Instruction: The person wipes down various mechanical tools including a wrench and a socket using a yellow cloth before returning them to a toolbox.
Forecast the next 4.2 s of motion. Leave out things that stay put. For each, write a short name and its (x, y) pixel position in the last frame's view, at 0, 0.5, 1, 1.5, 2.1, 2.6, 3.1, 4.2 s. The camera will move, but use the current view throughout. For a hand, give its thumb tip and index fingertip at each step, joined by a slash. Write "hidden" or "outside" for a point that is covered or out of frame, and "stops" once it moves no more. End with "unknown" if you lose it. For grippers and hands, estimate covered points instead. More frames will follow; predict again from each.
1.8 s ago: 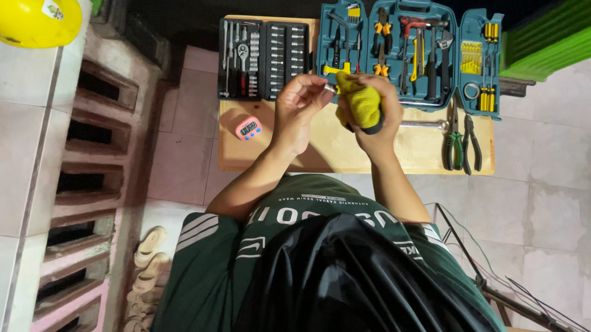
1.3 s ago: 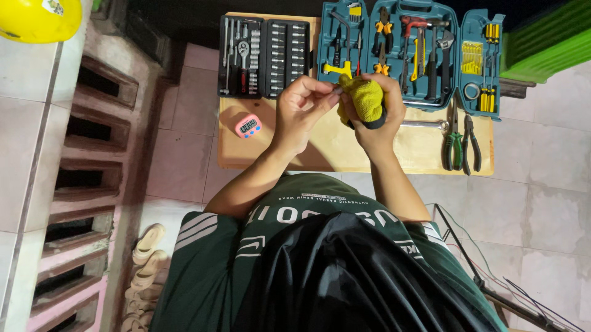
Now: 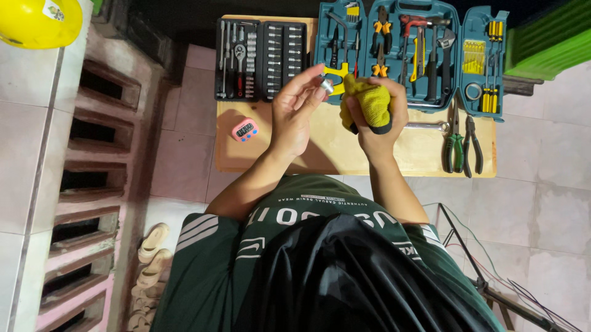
yellow cloth: (368, 103) (361, 104) (367, 105) (372, 99) (337, 112) (335, 96) (307, 85) (320, 94)
small silver socket: (326, 86) (335, 95) (338, 97) (332, 89) hidden hidden hidden (286, 77)
left hand: (321, 92)/(322, 70) (330, 106)/(332, 89) (334, 109)/(330, 99) (320, 94)/(322, 91) (315, 93)/(319, 80) (306, 84)/(308, 76) (287, 86)/(288, 76) (284, 83)/(284, 66)
right hand: (349, 97)/(373, 81) (341, 100)/(365, 82) (346, 99)/(372, 81) (355, 93)/(384, 74) (322, 109)/(334, 94) (320, 91)/(335, 74) (292, 83)/(303, 62) (305, 91)/(318, 74)

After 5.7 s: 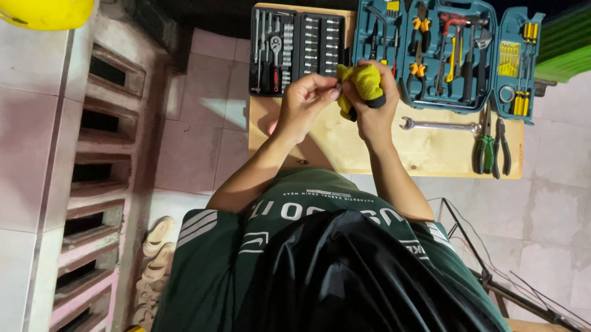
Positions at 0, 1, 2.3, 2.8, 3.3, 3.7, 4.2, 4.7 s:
yellow cloth: (364, 87) (376, 104) (364, 99) (358, 109) (362, 106) (364, 105) (361, 84) (377, 84)
small silver socket: (338, 87) (324, 94) (332, 86) (328, 81) (331, 82) (317, 68) (298, 50) hidden
left hand: (336, 92)/(337, 84) (325, 104)/(315, 87) (329, 92)/(327, 76) (326, 90)/(322, 75) (331, 92)/(323, 79) (332, 92)/(335, 72) (294, 56)/(290, 42) (274, 75)/(279, 68)
right hand: (343, 85)/(361, 66) (353, 102)/(376, 80) (344, 99)/(361, 78) (338, 105)/(357, 87) (339, 103)/(359, 86) (343, 102)/(363, 83) (345, 82)/(360, 64) (359, 78)/(377, 64)

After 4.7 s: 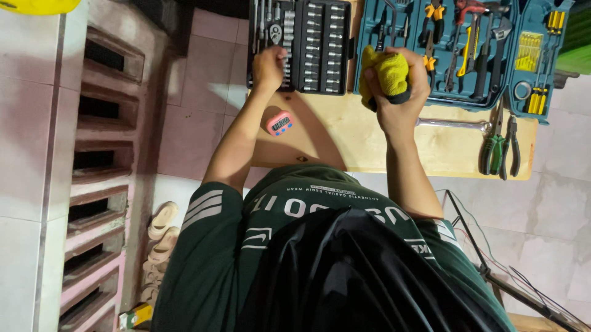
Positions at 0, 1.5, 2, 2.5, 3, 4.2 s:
yellow cloth: (388, 76) (385, 77) (385, 75) (383, 75) (387, 78) (428, 81)
left hand: (276, 59)/(282, 52) (301, 73)/(285, 47) (306, 65)/(283, 32) (303, 59)/(278, 28) (295, 65)/(278, 31) (326, 70)/(318, 31)
right hand: (368, 69)/(389, 54) (366, 71)/(387, 54) (366, 71)/(386, 54) (365, 70)/(385, 54) (369, 72)/(389, 56) (410, 74)/(435, 62)

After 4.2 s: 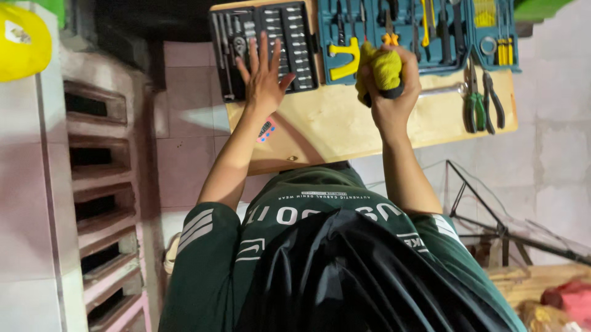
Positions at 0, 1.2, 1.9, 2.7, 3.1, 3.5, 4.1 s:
yellow cloth: (382, 70) (445, 63) (436, 21) outside (432, 19) (397, 34) (360, 37)
silver combination wrench: (434, 90) (403, 86) (478, 62) (501, 68) (504, 55) (510, 27) outside
left hand: (291, 75)/(276, 40) (368, 104)/(359, 107) (356, 96)/(351, 102) (360, 98)/(361, 103) (371, 88)/(370, 95) (368, 81)/(369, 90) (340, 69)/(345, 67)
right hand: (364, 67)/(384, 50) (430, 68)/(451, 46) (426, 22)/(444, 2) outside (417, 17)/outside (391, 32)/(392, 10) (350, 44)/(351, 22)

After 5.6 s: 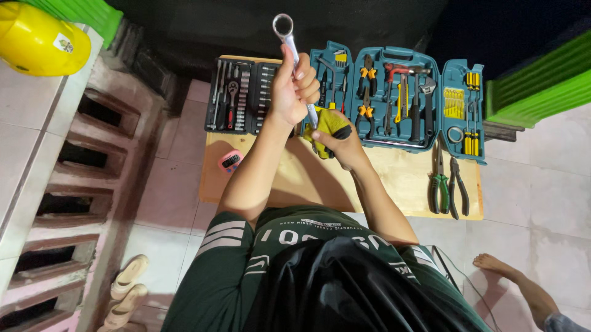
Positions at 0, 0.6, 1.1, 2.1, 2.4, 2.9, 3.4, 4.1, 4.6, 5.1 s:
yellow cloth: (330, 129) (336, 126) (342, 117) (359, 88) (364, 84) (367, 86) (417, 59) (392, 71) (338, 101) (336, 104)
silver combination wrench: (300, 80) (288, 85) (294, 97) (328, 110) (333, 111) (337, 114) (364, 95) (366, 94) (357, 68) (356, 67)
left hand: (280, 47)/(296, 78) (256, 56)/(283, 71) (277, 69)/(297, 76) (339, 105)/(347, 113) (339, 105)/(345, 113) (347, 116)/(349, 120) (336, 126)/(340, 122) (331, 122)/(329, 122) (311, 104)/(317, 90) (309, 104)/(306, 82)
right hand: (312, 137)/(318, 118) (318, 131)/(324, 117) (326, 137)/(333, 111) (338, 93)/(354, 66) (350, 80)/(364, 66) (348, 88)/(367, 59) (418, 57)/(433, 32) (385, 66)/(394, 47) (324, 102)/(340, 82) (320, 105)/(336, 84)

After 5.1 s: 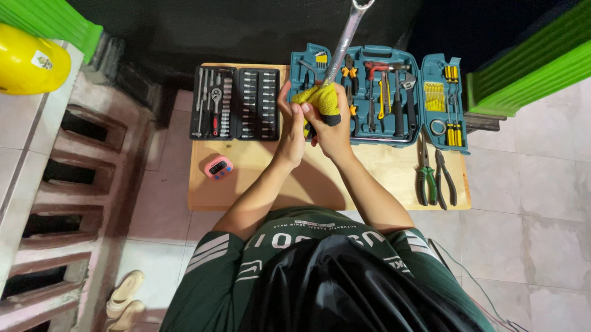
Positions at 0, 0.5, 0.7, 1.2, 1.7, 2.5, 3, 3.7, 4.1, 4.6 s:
yellow cloth: (319, 103) (319, 115) (309, 130) (306, 135) (304, 138) (313, 72) (253, 154) (261, 151) (311, 66) (330, 90)
silver combination wrench: (335, 66) (324, 71) (297, 85) (268, 84) (264, 84) (281, 115) (227, 120) (240, 114) (281, 113) (307, 111)
left hand: (293, 105)/(289, 84) (295, 98)/(294, 77) (291, 93)/(309, 79) (277, 82)/(271, 81) (269, 85)/(265, 62) (283, 122)/(290, 108) (230, 124)/(231, 109) (244, 117)/(246, 102) (285, 119)/(291, 106) (309, 121)/(310, 110)
right hand: (302, 105)/(318, 84) (304, 115)/(316, 95) (296, 134)/(299, 113) (297, 149)/(296, 123) (291, 145)/(296, 128) (296, 72)/(306, 64) (257, 168)/(249, 146) (261, 161)/(259, 144) (300, 83)/(324, 40) (318, 95)/(334, 71)

